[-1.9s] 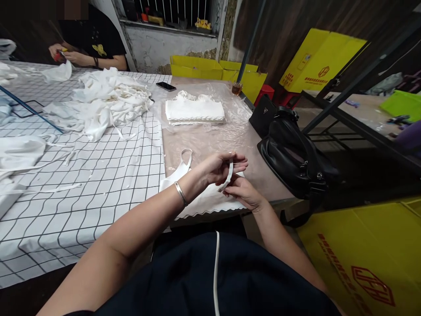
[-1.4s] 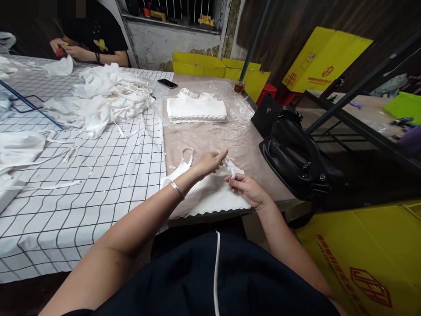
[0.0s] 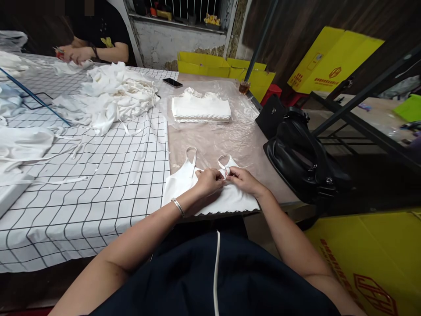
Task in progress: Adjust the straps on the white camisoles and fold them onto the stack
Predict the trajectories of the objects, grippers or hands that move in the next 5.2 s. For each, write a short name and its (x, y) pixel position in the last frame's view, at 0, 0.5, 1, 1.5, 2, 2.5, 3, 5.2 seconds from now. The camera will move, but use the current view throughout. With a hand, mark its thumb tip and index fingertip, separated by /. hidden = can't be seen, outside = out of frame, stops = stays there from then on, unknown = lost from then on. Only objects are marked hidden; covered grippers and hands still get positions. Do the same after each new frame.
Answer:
white camisole: (210, 192) (210, 192) (209, 193) (211, 191) (215, 193) (212, 111) (204, 100) (189, 96)
left hand: (224, 181)/(223, 183) (225, 181)/(223, 183) (224, 181)/(221, 184) (166, 194)/(157, 196) (177, 195)/(167, 196) (163, 71)/(158, 64) (181, 97)/(178, 95) (176, 156)/(181, 156)
right hand: (227, 178)/(228, 180) (228, 179)/(229, 181) (223, 177)/(225, 179) (253, 193)/(259, 196) (255, 188)/(262, 189) (258, 83)/(261, 79) (224, 100)/(227, 99) (204, 181)/(211, 164)

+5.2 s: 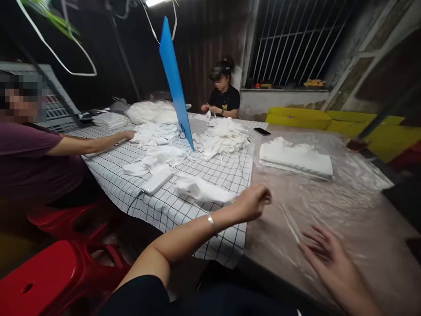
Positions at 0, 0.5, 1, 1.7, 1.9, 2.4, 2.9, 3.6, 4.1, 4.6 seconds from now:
white camisole: (205, 190) (255, 221) (252, 218) (283, 196) (294, 197) (287, 195) (315, 183) outside outside (377, 122)
left hand: (266, 199)/(271, 201) (235, 203)/(233, 203) (231, 187)/(227, 190) (285, 187)/(278, 188) (304, 177)/(296, 175) (311, 154)/(298, 159) (297, 192)/(300, 184) (417, 211)/(416, 209) (364, 156)/(331, 153) (314, 110)/(303, 111)
right hand: (293, 240)/(301, 224) (336, 218)/(348, 210) (248, 201)/(252, 201) (299, 160)/(304, 167) (320, 161)/(315, 163) (311, 174)/(329, 168) (398, 142)/(394, 143) outside unknown

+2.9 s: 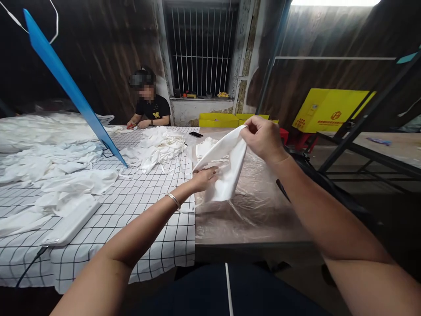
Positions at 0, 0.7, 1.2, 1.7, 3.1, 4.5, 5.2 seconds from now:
white camisole: (225, 165) (264, 163) (258, 140) (243, 120) (236, 218) (237, 208) (227, 213)
left hand: (219, 175)/(221, 169) (256, 164)/(259, 163) (225, 141)/(216, 143) (210, 115)/(205, 116) (218, 239)/(219, 221) (222, 202)/(220, 208) (212, 171)/(213, 174)
right hand: (245, 130)/(244, 131) (289, 97)/(289, 102) (320, 92)/(315, 96) (289, 115)/(286, 123) (276, 226)/(268, 214) (221, 217)/(229, 223) (207, 185)/(210, 186)

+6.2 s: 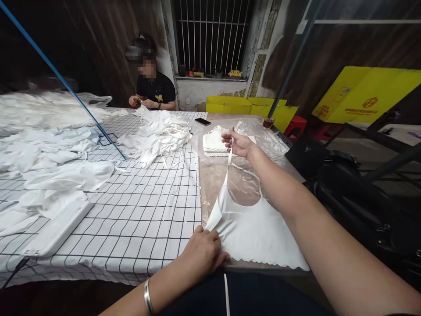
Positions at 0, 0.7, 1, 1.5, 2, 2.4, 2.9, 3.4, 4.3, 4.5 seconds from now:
white camisole: (253, 230) (249, 239) (242, 237) (241, 231) (239, 231) (246, 232) (244, 234) (240, 233) stops
left hand: (224, 254)/(216, 254) (221, 186)/(235, 199) (221, 198)/(225, 200) (216, 198)/(223, 197) (213, 195)/(217, 194) (222, 218)/(216, 212) (224, 217)/(222, 220) (222, 216)/(220, 218) (227, 235)/(225, 221) (235, 259)/(233, 235)
right hand: (230, 129)/(224, 138) (249, 211)/(231, 198) (223, 197)/(228, 203) (224, 223)/(222, 223) (251, 265)/(254, 272) (244, 184)/(243, 182) (234, 192)/(239, 190) (220, 210)/(227, 203) (221, 211)/(226, 201) (217, 199)/(220, 193)

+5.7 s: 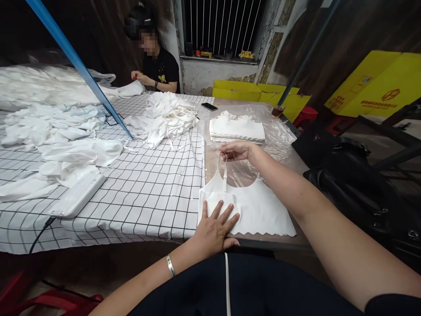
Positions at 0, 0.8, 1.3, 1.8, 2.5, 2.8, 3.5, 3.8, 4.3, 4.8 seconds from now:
left hand: (239, 246)/(239, 216) (272, 244)/(270, 220) (301, 244)/(297, 233) (258, 182)/(271, 185) (263, 182)/(266, 182) (277, 186)/(290, 197) (280, 165)/(280, 176) (262, 206)/(255, 200) (262, 203)/(252, 199) (260, 199)/(256, 206)
right hand: (218, 155)/(221, 151) (256, 151)/(259, 151) (249, 144)/(250, 145) (305, 217)/(303, 222) (295, 223)/(286, 230) (312, 217)/(300, 227) (295, 205)/(288, 202) (286, 175)/(284, 175) (276, 183)/(276, 186) (260, 191)/(261, 193)

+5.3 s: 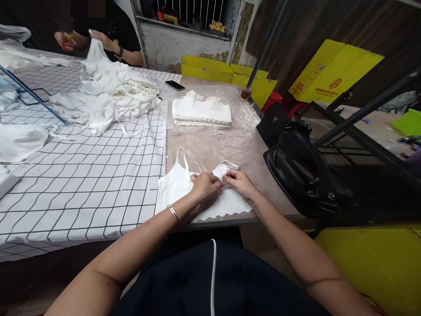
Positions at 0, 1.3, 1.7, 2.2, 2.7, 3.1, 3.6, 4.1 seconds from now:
white camisole: (204, 196) (206, 195) (215, 177) (210, 63) (204, 107) stops
white camisole: hidden hidden hidden hidden hidden hidden (79, 102) (91, 119)
left hand: (223, 182)/(220, 189) (164, 200)/(152, 203) (161, 168)/(155, 166) (169, 59)/(171, 51) (179, 111)/(178, 108) (181, 112)/(181, 110) (92, 109)/(86, 113) (134, 118)/(127, 125)
right hand: (219, 177)/(224, 179) (240, 191)/(251, 190) (263, 162)/(266, 160) (241, 72)/(246, 67) (226, 116)/(231, 113) (220, 120)/(219, 117) unknown

